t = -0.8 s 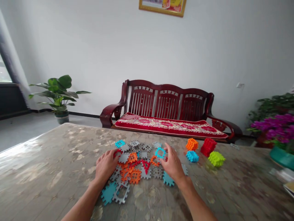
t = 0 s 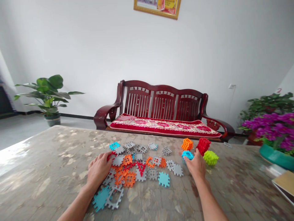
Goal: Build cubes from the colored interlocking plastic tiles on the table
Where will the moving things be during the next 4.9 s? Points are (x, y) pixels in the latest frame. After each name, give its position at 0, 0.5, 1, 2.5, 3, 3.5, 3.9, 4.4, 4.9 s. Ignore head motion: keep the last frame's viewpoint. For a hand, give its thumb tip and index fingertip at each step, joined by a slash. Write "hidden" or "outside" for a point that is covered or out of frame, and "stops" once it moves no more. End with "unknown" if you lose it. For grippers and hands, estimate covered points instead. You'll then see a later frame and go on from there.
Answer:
bright blue patterned tile: (114, 146) (114, 146) (114, 146) (114, 146) (113, 146) (152, 150) (164, 159) (164, 160) (173, 150)
left hand: (110, 157)/(112, 153) (111, 158)/(113, 153) (111, 158)/(113, 153) (86, 153)/(86, 147) (88, 155)/(87, 148) (91, 155)/(92, 148) (95, 154)/(96, 149) stops
right hand: (186, 155)/(196, 149) (185, 152)/(193, 146) (141, 162)/(137, 157) (121, 147)/(122, 150) (115, 149)/(117, 145) (156, 149)/(153, 152) (167, 159)/(166, 155) (164, 164)/(165, 154) (173, 155)/(176, 147)

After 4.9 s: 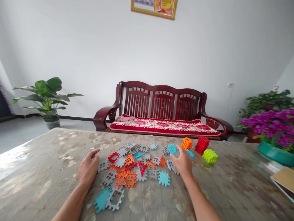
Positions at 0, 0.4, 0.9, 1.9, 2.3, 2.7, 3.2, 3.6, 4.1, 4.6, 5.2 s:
bright blue patterned tile: (173, 149) (188, 152) stops
solid teal tile: (102, 200) (102, 200) (102, 200) (102, 200) (102, 200) (102, 200) (103, 197) (120, 181) stops
gray open-frame tile: (115, 198) (115, 198) (115, 198) (127, 185) (130, 186) (134, 172) (142, 175) stops
left hand: (97, 156)/(98, 150) (97, 156)/(99, 151) (97, 157)/(99, 151) (103, 154)/(105, 150) stops
right hand: (173, 155)/(176, 147) (188, 154)/(193, 149) (187, 154)/(194, 149) (131, 193)/(125, 179) (140, 187)/(131, 182) (136, 186)/(127, 181) outside/(100, 208) (130, 187)/(126, 178) (167, 157)/(164, 152) (175, 157)/(171, 152) (174, 158)/(171, 154)

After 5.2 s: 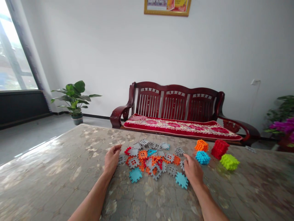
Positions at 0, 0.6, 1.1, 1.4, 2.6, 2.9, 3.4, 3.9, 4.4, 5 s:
left hand: (120, 149)/(121, 146) (119, 150)/(121, 146) (120, 150)/(122, 147) (120, 150)/(122, 147) (129, 156)/(132, 150) (128, 155)/(130, 150) stops
right hand: (187, 160)/(183, 155) (186, 160)/(182, 155) (185, 160)/(180, 154) (182, 159)/(178, 154) (164, 150)/(162, 147) (171, 151)/(169, 154) (154, 153)/(153, 153) (154, 154)/(152, 152) (153, 154)/(151, 153) (154, 151)/(151, 148)

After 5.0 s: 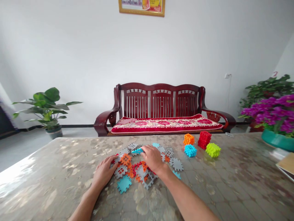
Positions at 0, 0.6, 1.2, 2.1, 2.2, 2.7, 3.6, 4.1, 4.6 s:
bright blue lattice tile: (137, 151) (176, 158) (176, 158) (192, 145) (192, 145) (192, 146) stops
right hand: (143, 154)/(140, 151) (181, 158)/(179, 154) (182, 161)/(179, 158) (197, 148)/(197, 150) (198, 148)/(197, 150) (196, 148)/(196, 151) (196, 148)/(196, 151) (181, 155)/(181, 156) (127, 195)/(125, 186)

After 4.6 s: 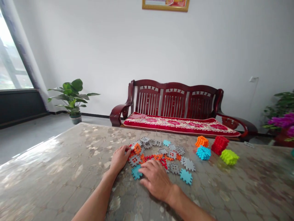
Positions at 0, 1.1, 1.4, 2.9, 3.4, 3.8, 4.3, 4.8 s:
solid teal tile: (137, 172) (150, 183) stops
pale turquoise tile: (167, 143) (167, 143) (167, 143) (180, 144) (176, 158) stops
left hand: (130, 150)/(130, 151) (128, 147)/(128, 151) (134, 151)/(135, 151) (127, 149)/(129, 145) (130, 150)/(131, 147) stops
right hand: (140, 182)/(139, 173) (166, 163)/(163, 161) (175, 151)/(173, 147) (180, 148)/(180, 142) (186, 158)/(184, 152) (192, 160)/(189, 154) (200, 158)/(216, 151) (203, 156)/(214, 150)

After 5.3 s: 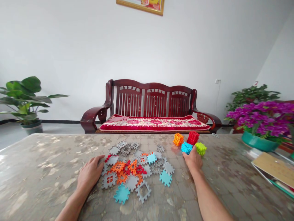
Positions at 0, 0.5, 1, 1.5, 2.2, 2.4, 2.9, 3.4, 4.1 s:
solid teal tile: (165, 178) (165, 178) (165, 178) (165, 178) (165, 178) (165, 178) (165, 182) (164, 186) (165, 185)
left hand: (101, 161)/(103, 157) (101, 161)/(102, 156) (98, 161)/(98, 155) (92, 172)/(92, 165) (90, 171)/(84, 165) (90, 171)/(84, 165) (91, 165)/(86, 161) stops

